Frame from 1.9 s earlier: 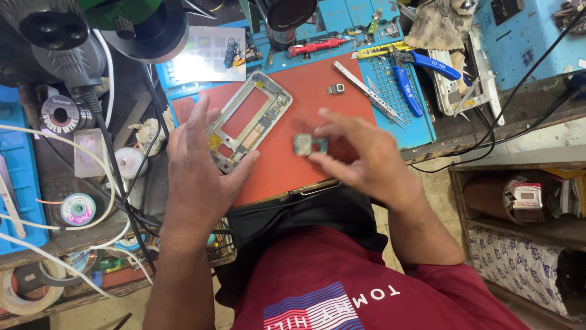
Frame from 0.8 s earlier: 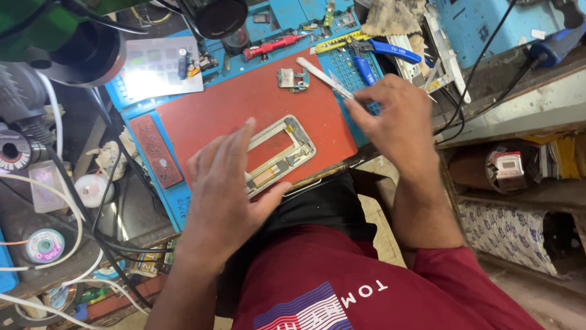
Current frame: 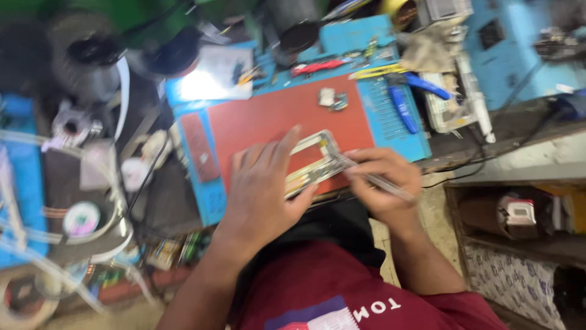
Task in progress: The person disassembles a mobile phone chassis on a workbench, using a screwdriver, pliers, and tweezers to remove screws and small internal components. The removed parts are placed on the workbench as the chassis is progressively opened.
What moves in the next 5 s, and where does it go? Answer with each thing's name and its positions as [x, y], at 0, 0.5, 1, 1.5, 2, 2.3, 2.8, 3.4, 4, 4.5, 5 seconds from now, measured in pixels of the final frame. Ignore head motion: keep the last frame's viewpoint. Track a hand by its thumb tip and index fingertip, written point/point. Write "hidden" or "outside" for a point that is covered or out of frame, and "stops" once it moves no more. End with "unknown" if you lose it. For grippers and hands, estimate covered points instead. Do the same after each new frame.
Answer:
silver phone chassis: [298, 170] [291, 169] [292, 169] [298, 169] [294, 172] [294, 172] [294, 172] [286, 166] [282, 159] [278, 160] [284, 163]
silver tweezers: [374, 179] [361, 192] [361, 189] [366, 180] [556, 218] [585, 282] [480, 214] [340, 119] [345, 114] stops
red precision screwdriver: [320, 66] [320, 66] [320, 66] [320, 66] [320, 66] [320, 66] [320, 66] [320, 66] [316, 57] [339, 45] [354, 127]
left hand: [312, 188]/[294, 126] [312, 189]/[294, 129] [312, 189]/[295, 128] [312, 191]/[294, 130] [370, 220]/[383, 204] [435, 270]/[437, 240] [349, 251]/[341, 242] [307, 190]/[286, 129] [304, 183]/[287, 131] [297, 184]/[283, 131] [304, 179]/[304, 130]
right hand: [350, 176]/[355, 170] [338, 178]/[339, 173] [338, 176]/[339, 170] [341, 163]/[348, 165] [532, 188]/[531, 194] [552, 247]/[540, 226] [460, 210]/[452, 202] [346, 100]/[342, 96] [326, 65]/[318, 45] [342, 61]/[341, 36] [336, 142]/[379, 99]

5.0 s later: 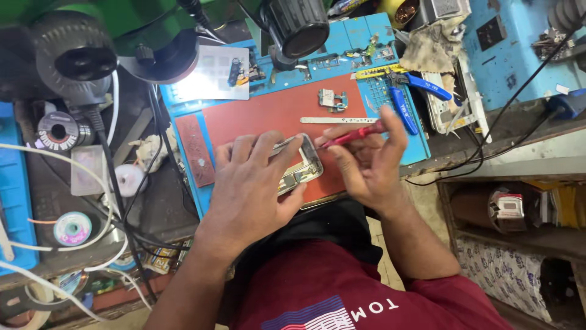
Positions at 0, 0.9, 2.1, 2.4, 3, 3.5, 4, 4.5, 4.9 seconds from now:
red precision screwdriver: [353, 136] [317, 152] [327, 153] [329, 153] [335, 144] [338, 148] [362, 141] [369, 139] [315, 121]
left hand: [303, 188]/[303, 138] [298, 189]/[294, 142] [300, 190]/[297, 151] [301, 192]/[303, 147] stops
right hand: [335, 149]/[380, 109] [312, 158]/[326, 141] [315, 165]/[319, 142] [316, 167]/[326, 136] [330, 159]/[339, 118] [323, 166]/[351, 127] [341, 156]/[394, 114] [347, 152]/[386, 113] [330, 129]/[324, 113]

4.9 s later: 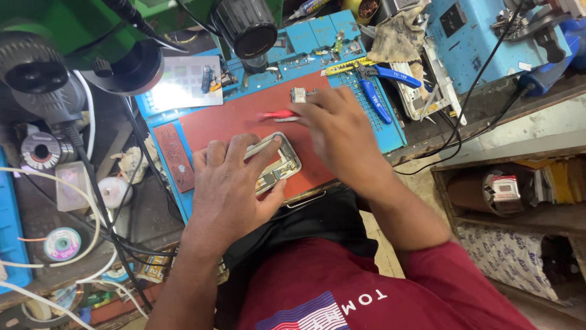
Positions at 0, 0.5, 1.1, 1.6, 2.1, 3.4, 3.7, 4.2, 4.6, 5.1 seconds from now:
silver tweezers: [291, 119] [315, 116] [369, 124] [335, 141] [308, 156] [442, 145] [336, 162] [339, 152] [322, 155] [373, 114]
red precision screwdriver: [286, 115] [241, 110] stops
small dark metal bracket: hidden hidden hidden hidden hidden hidden hidden hidden [293, 145] [326, 126]
left hand: [282, 183]/[278, 140] [280, 185]/[277, 141] [279, 183]/[274, 139] [281, 186]/[276, 140] [280, 185]/[277, 141] [281, 183]/[277, 140] [280, 186]/[271, 139] [280, 186]/[278, 142] [281, 186]/[276, 140] [281, 185]/[254, 128]
right hand: [303, 122]/[294, 107] [327, 116]/[324, 97] [381, 124]/[396, 108] [338, 146]/[332, 136] [319, 161]/[307, 152] [432, 124]/[425, 126] [337, 165]/[331, 152] [334, 160]/[338, 133] [297, 152]/[311, 122] [361, 116]/[367, 87]

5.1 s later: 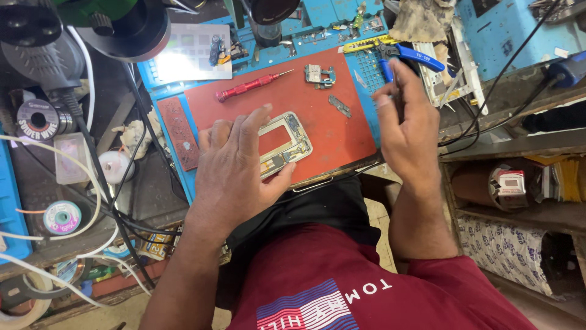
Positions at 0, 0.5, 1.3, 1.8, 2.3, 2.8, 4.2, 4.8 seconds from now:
silver phone chassis: [266, 149] [262, 153] hidden hidden [260, 139] [261, 146] [250, 151] [250, 151]
silver tweezers: [392, 96] [368, 80] [378, 92] stops
red precision screwdriver: [251, 85] [252, 85] [287, 107] [307, 120] [309, 108] [327, 107] [322, 100] [322, 98]
left hand: [290, 168]/[265, 105] [239, 102]/[230, 73] unknown
right hand: [379, 98]/[388, 66] [368, 87]/[370, 66] [325, 134]/[314, 116] [301, 131]/[295, 112] [297, 131]/[317, 81] [312, 122]/[345, 75] [309, 116]/[334, 72] [306, 114]/[331, 69]

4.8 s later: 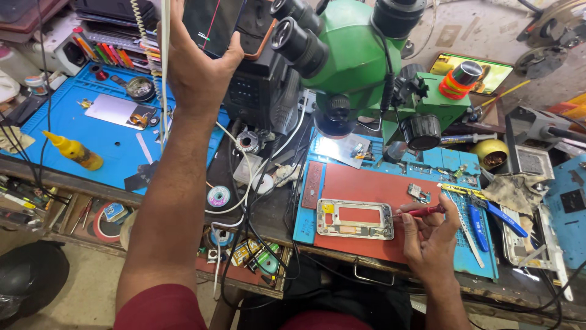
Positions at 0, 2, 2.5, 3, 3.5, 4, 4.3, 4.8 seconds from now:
red precision screwdriver: [422, 212] [425, 220] [410, 214] [410, 208] [408, 212] [414, 209] [417, 208] [419, 207]
left hand: [232, 42]/outside [284, 168]/[265, 167] [367, 252]/[369, 196] [361, 244]/[362, 190] [361, 245]/[361, 190] [363, 244]/[364, 191] stops
right hand: [405, 217]/[438, 195] [407, 226]/[446, 205] [392, 222]/[418, 199] [395, 215]/[415, 191] [395, 221]/[411, 196] [399, 215]/[416, 188] [401, 216]/[418, 190] [406, 218]/[422, 189]

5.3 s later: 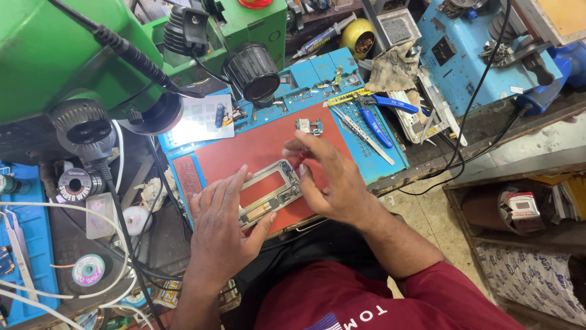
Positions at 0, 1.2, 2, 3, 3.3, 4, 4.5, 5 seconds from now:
red precision screwdriver: [299, 159] [325, 142] [324, 157] [304, 170] [296, 174] [296, 170] [301, 170] hidden
right hand: [297, 170]/[294, 136] [315, 156]/[341, 122] [312, 176]/[340, 135] [296, 179]/[307, 150] [287, 182]/[295, 160] [286, 176]/[293, 160] [292, 179]/[299, 158] [290, 182]/[296, 161]

